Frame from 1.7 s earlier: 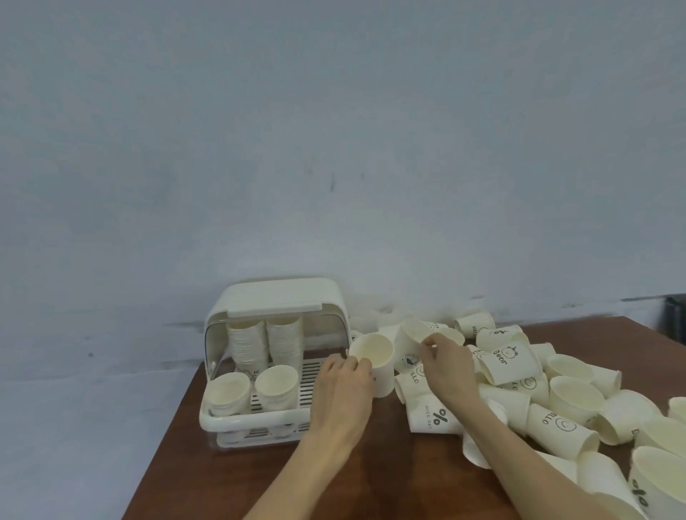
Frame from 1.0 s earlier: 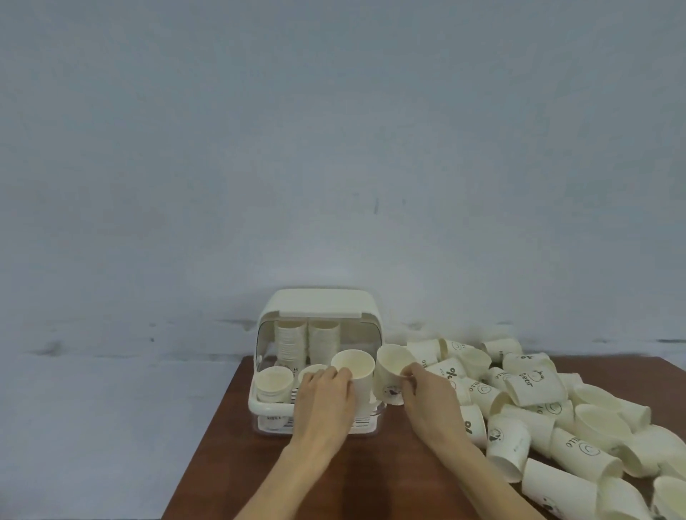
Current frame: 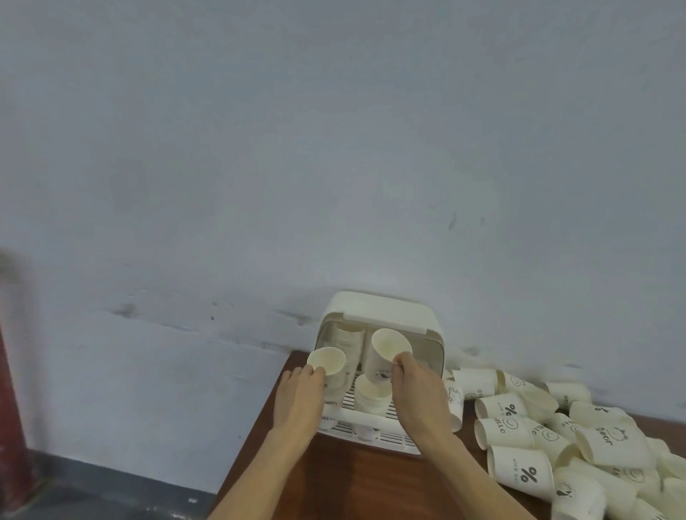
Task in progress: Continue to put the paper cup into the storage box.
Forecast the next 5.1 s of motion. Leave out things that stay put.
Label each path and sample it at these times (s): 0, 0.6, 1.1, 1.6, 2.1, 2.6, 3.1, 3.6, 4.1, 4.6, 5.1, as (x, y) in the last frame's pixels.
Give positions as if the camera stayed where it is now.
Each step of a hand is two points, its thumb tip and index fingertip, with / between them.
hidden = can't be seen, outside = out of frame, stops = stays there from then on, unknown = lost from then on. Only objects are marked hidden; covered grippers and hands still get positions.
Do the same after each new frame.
white paper cup: (328, 368) (332, 382) stops
white paper cup with dark logo: (387, 354) (376, 377) (370, 387) stops
left hand: (315, 378)/(322, 369) (316, 398)/(324, 378) (329, 399)/(328, 380) (334, 411)/(330, 377) (340, 418)/(336, 382) (332, 407)/(332, 380) (348, 417)/(351, 389) (422, 454)/(422, 408) outside/(556, 476) outside outside
right hand: (400, 361)/(397, 366) (397, 388)/(387, 379) (386, 405)/(379, 401) (387, 424)/(382, 389) (386, 412)/(381, 396) (385, 415)/(379, 386) (394, 426)/(391, 392) (472, 467)/(468, 433) outside/(602, 514) outside outside

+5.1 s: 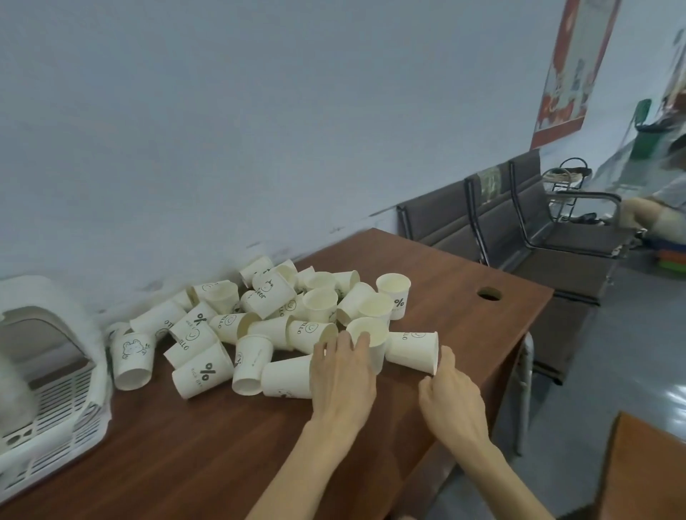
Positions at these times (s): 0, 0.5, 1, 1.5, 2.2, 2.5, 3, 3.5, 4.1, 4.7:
white paper cup: (369, 342) (382, 346) (357, 345) (213, 360) outside outside outside outside outside outside
white paper cup with line drawing: (414, 351) (424, 348) (419, 340) (273, 327) (43, 385) outside outside outside outside outside
left hand: (363, 362)/(365, 343) (374, 371)/(378, 371) (343, 357)/(346, 358) (170, 377)/(179, 374) outside outside outside outside outside (48, 442)/(54, 411)
right hand: (432, 376)/(441, 345) (435, 367)/(434, 366) (425, 349)/(417, 342) (274, 349)/(275, 341) (41, 415)/(37, 411) outside outside outside outside (126, 418)/(125, 381)

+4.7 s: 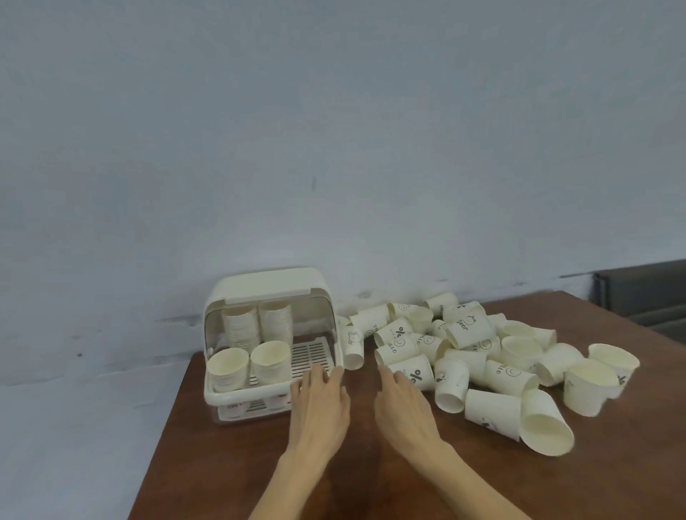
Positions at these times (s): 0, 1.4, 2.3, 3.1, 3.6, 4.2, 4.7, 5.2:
white paper cup with dark logo: (494, 413) (498, 403) (468, 413) (382, 379) (277, 365) (207, 345) (215, 342) (221, 338)
white paper cup with percent sign: (544, 422) (556, 426) (537, 424) (439, 360) (322, 330) (270, 353) stops
left hand: (342, 381)/(343, 362) (495, 430)/(514, 407) (468, 444)/(462, 435) (374, 393)/(376, 392) (275, 381)/(275, 379) (197, 361)/(199, 358) (204, 353)/(208, 352) (208, 345)/(214, 344)
right hand: (382, 387)/(380, 359) (541, 475)/(555, 480) (559, 463)/(553, 472) (452, 373)/(447, 369) (344, 357)/(338, 345) (291, 351)/(281, 346) (293, 374)/(278, 348) (289, 388)/(278, 347)

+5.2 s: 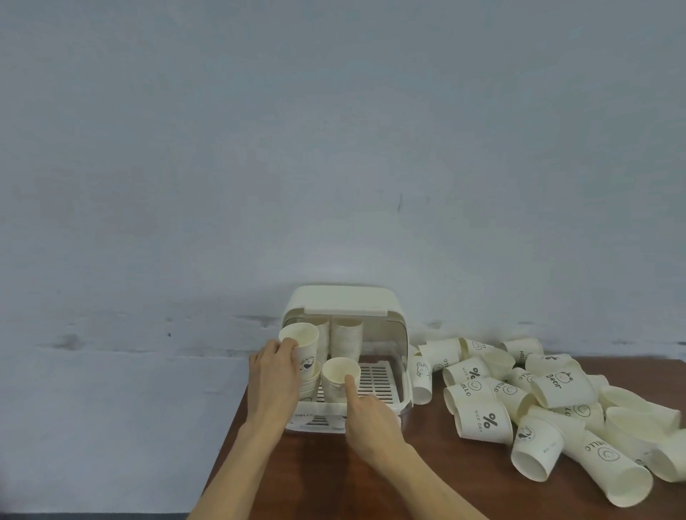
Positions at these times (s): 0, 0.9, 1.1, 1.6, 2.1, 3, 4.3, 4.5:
white paper cup with dark logo: (300, 347) (303, 372) stops
white paper cup with percent sign: (485, 420) (485, 420) (485, 420) (485, 420) (485, 420) (475, 414) (441, 398) (412, 384)
white paper cup with dark logo: (537, 448) (537, 448) (537, 448) (537, 448) (536, 452) (535, 458) (477, 425) (452, 416)
left hand: (288, 352)/(293, 352) (293, 374)/(300, 372) (293, 379)/(298, 376) (366, 404)/(369, 374) (469, 440)/(472, 410) (504, 441)/(510, 418) (432, 389)/(433, 371) (403, 377)/(405, 361)
right hand: (358, 412)/(351, 367) (357, 421)/(349, 367) (358, 424)/(352, 366) (423, 429)/(417, 402) (543, 439)/(539, 417) (559, 469)/(567, 472) (497, 419)/(491, 422) (471, 408)/(465, 411)

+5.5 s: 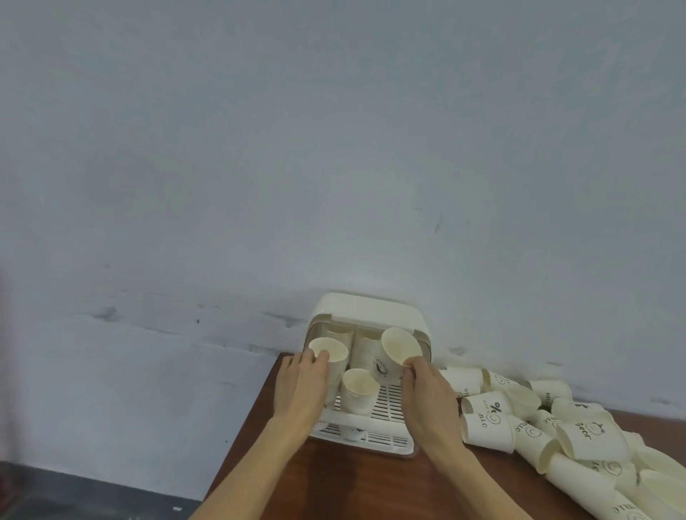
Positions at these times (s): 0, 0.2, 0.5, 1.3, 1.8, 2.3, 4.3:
white paper cup with percent sign: (329, 362) (326, 373) stops
white paper cup with dark logo: (397, 354) (383, 350) (372, 360) (358, 384) stops
white paper cup with cartoon drawing: (439, 405) (439, 405) (439, 405) (439, 405) (439, 405) (439, 405) (450, 432)
left hand: (313, 385)/(319, 373) (316, 385)/(321, 381) (327, 392)/(325, 394) (322, 406)/(314, 359) (328, 416)/(320, 363) (425, 435)/(421, 390) (443, 411)/(447, 400)
right hand: (411, 365)/(404, 370) (399, 359)/(393, 361) (385, 369)/(381, 370) (376, 406)/(368, 375) (391, 425)/(384, 384) (475, 445)/(467, 425) (511, 464)/(506, 460)

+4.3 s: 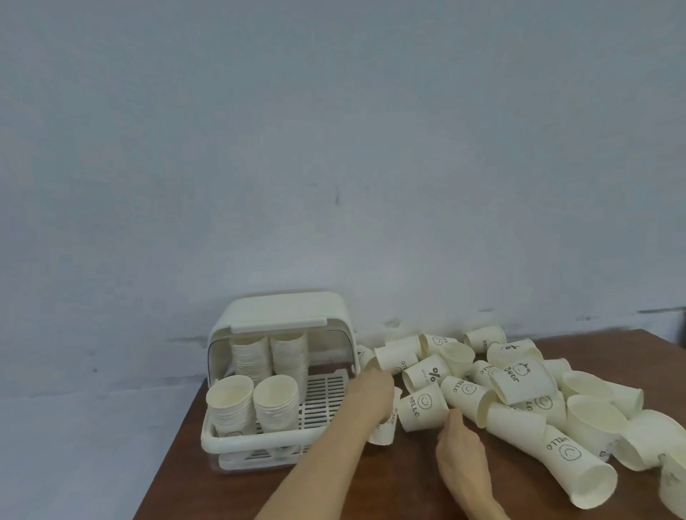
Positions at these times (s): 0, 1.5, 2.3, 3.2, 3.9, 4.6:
white paper cup with cartoon drawing: (384, 418) (224, 375) (229, 399) stops
white paper cup with smiley: (422, 409) (314, 362) (268, 382) (276, 394) stops
left hand: (371, 399)/(375, 384) (209, 393)/(217, 382) (226, 428)/(225, 388) (311, 453)/(314, 413) (485, 490)/(478, 434) outside/(615, 489)
right hand: (449, 432)/(444, 428) (337, 362)/(336, 369) (289, 382)/(282, 380) (362, 424)/(350, 388) (527, 447)/(509, 407) outside/(656, 450)

